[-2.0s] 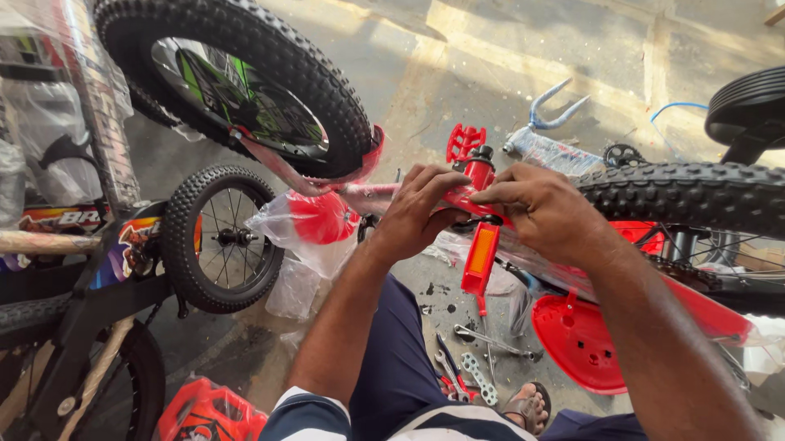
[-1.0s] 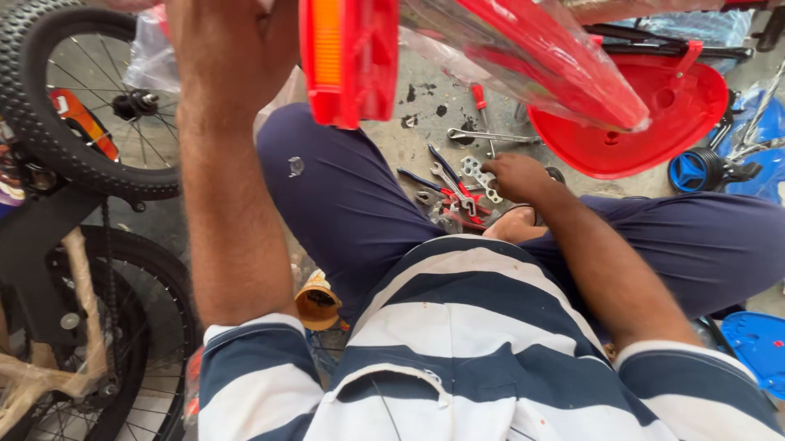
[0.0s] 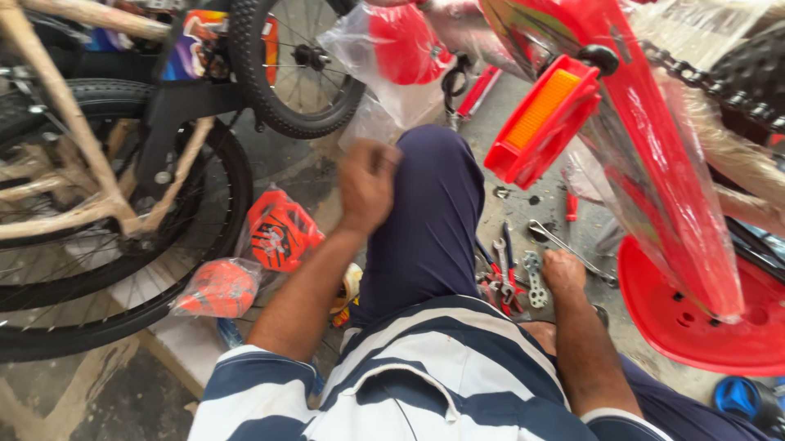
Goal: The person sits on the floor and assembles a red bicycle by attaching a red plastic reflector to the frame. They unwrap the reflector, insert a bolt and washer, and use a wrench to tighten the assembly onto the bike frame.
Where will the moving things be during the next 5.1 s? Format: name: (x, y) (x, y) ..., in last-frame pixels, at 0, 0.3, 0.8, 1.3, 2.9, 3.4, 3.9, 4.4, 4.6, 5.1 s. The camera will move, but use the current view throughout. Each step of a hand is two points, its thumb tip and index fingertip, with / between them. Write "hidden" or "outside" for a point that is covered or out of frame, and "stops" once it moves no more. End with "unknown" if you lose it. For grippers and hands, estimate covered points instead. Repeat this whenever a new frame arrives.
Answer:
small white plastic bag of washers: hidden hidden hidden hidden outside outside outside (618, 353) (616, 344) (645, 347)
left hand: (391, 151)/(383, 152) (386, 153)/(357, 124) (619, 306)/(641, 293) (698, 370)/(705, 366) (608, 272)/(609, 269) (581, 270)/(582, 263) (574, 268)/(574, 264) (559, 267)/(561, 264) (554, 264)/(555, 261) (552, 264)/(551, 259)
right hand: (545, 256)/(547, 259) (536, 258)/(540, 256) (615, 300)/(593, 294) outside outside outside outside (625, 368)/(618, 367) (614, 359)/(610, 361) (612, 353)/(618, 342)

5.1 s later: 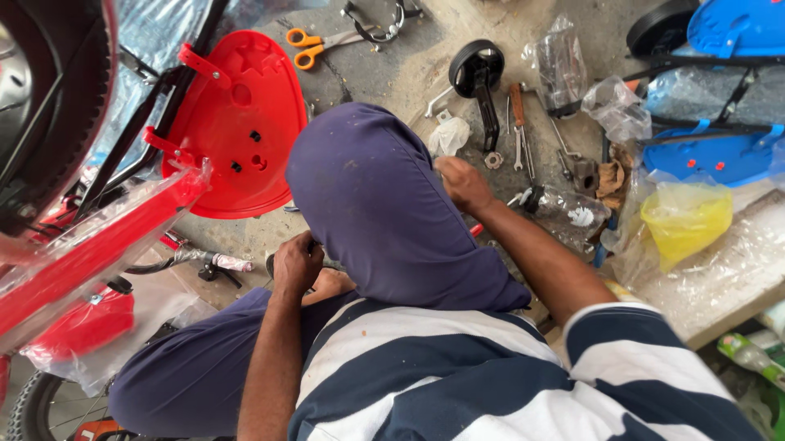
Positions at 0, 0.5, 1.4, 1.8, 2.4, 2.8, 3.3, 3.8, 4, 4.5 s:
small white plastic bag of washers: (449, 135) (466, 137) stops
small metal washer: hidden hidden (480, 169) (493, 187) (489, 187) (487, 183) (485, 177) (480, 166) (482, 171) (499, 158)
right hand: (448, 174)/(438, 164) (471, 145)/(468, 139) (480, 182)/(489, 160) (489, 183)/(491, 179) (487, 187)/(485, 183) (479, 172)/(478, 160) (482, 174)/(483, 166) (487, 171)/(490, 161) (482, 173)/(486, 165) (494, 157)/(492, 147)

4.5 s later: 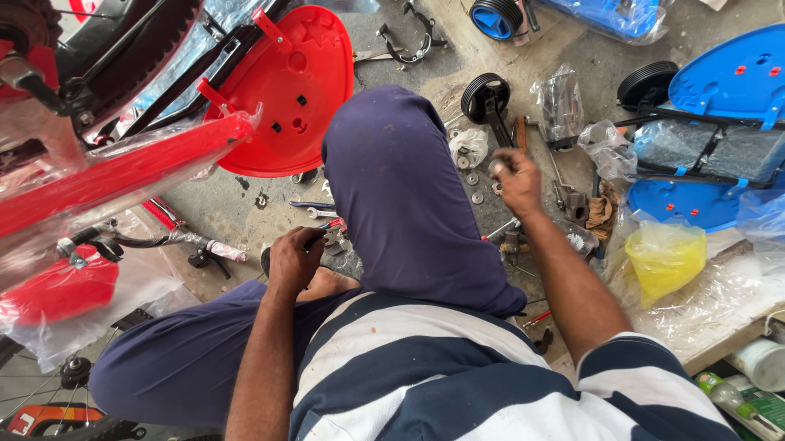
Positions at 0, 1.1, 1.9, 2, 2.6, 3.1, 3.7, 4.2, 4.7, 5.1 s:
small metal washer: hidden hidden (509, 206) (508, 207) (503, 200) (504, 191) (493, 219) (487, 221) hidden hidden
right hand: (494, 165)/(493, 156) (467, 161)/(469, 158) (502, 205)/(504, 203) (505, 205)/(506, 201) (503, 200)/(511, 193) (510, 183)/(506, 182) (497, 219)/(492, 210) (503, 204)/(505, 196) (506, 192)/(505, 184) (509, 197)/(512, 186)

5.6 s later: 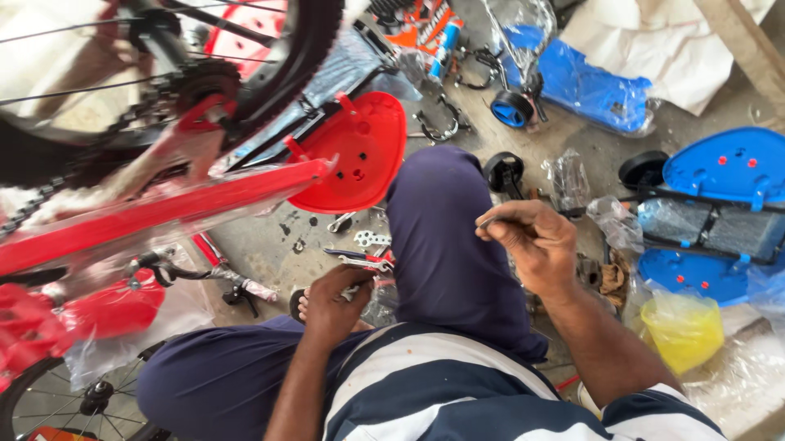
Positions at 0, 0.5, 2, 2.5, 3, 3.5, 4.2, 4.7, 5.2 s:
red plastic chain guard in clear wrap: (123, 227) (123, 227) (123, 227) (123, 227) (123, 227) (168, 253) (130, 248) (119, 272) (125, 278)
large silver washer: (483, 225) (463, 234) (525, 227) hidden hidden hidden hidden hidden (17, 326)
left hand: (369, 285)/(372, 274) (378, 300)/(380, 287) (377, 286)/(378, 277) (373, 308)/(369, 297) (308, 325)/(286, 320) outside (52, 342)/outside (43, 348)/outside (47, 343)/outside
right hand: (497, 228)/(497, 216) (468, 237)/(474, 233) (526, 229)/(524, 220) (393, 290)/(388, 279) (374, 289)/(360, 275) (239, 295)/(218, 294) (105, 332)/(82, 323) outside (7, 329)/outside

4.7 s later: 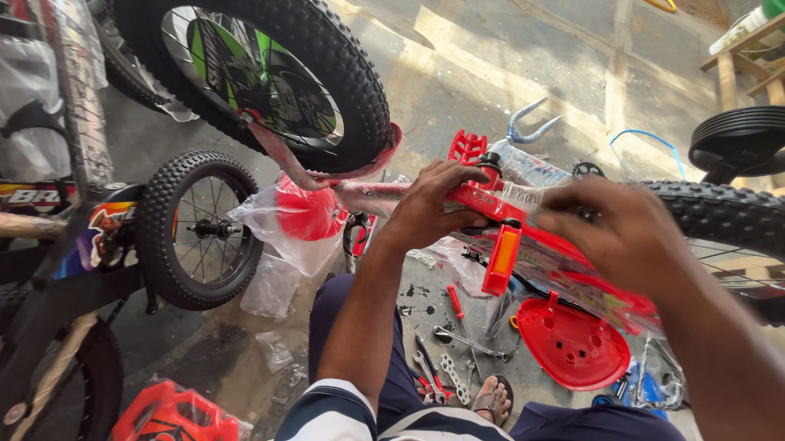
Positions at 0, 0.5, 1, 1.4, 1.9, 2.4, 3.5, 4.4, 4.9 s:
red plastic chain guard in clear wrap: (552, 245) (560, 255) (558, 258) (559, 258) (557, 260) (560, 267) (555, 261) (564, 263) (564, 265)
right hand: (543, 221)/(542, 204) (485, 196)/(488, 181) (482, 197)/(487, 190) (484, 199)/(486, 192) (478, 198)/(486, 190) (485, 196)/(490, 197) (491, 204)/(496, 194) (503, 206)/(497, 202) (496, 202)/(493, 198)

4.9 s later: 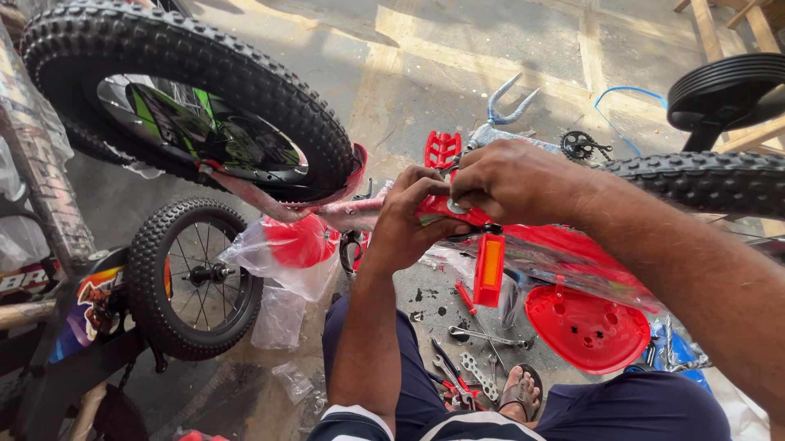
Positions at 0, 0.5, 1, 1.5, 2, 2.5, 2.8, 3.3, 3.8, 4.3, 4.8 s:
red plastic chain guard in clear wrap: (552, 254) (547, 256) (549, 254) (503, 223) (580, 275) (562, 294) (544, 284) (502, 251) (528, 257) stops
large silver washer: (457, 205) (454, 205) (455, 205) (463, 209) (496, 224) hidden hidden hidden hidden hidden hidden
left hand: (468, 234)/(453, 191) (468, 234)/(452, 191) (470, 232)/(454, 192) (471, 237)/(459, 197) (498, 227)/(488, 216) (489, 251)/(482, 236) (484, 259)/(477, 243) (457, 297)/(451, 282) (485, 364)/(491, 355) (449, 403)/(461, 387) (416, 398)/(424, 390)
right hand: (465, 207)/(462, 203) (461, 208)/(466, 195) (459, 205)/(464, 197) (534, 261)/(528, 252) (464, 385)/(466, 380) (455, 390)/(445, 382) (462, 382)/(459, 370) (543, 407)/(535, 382) outside outside outside

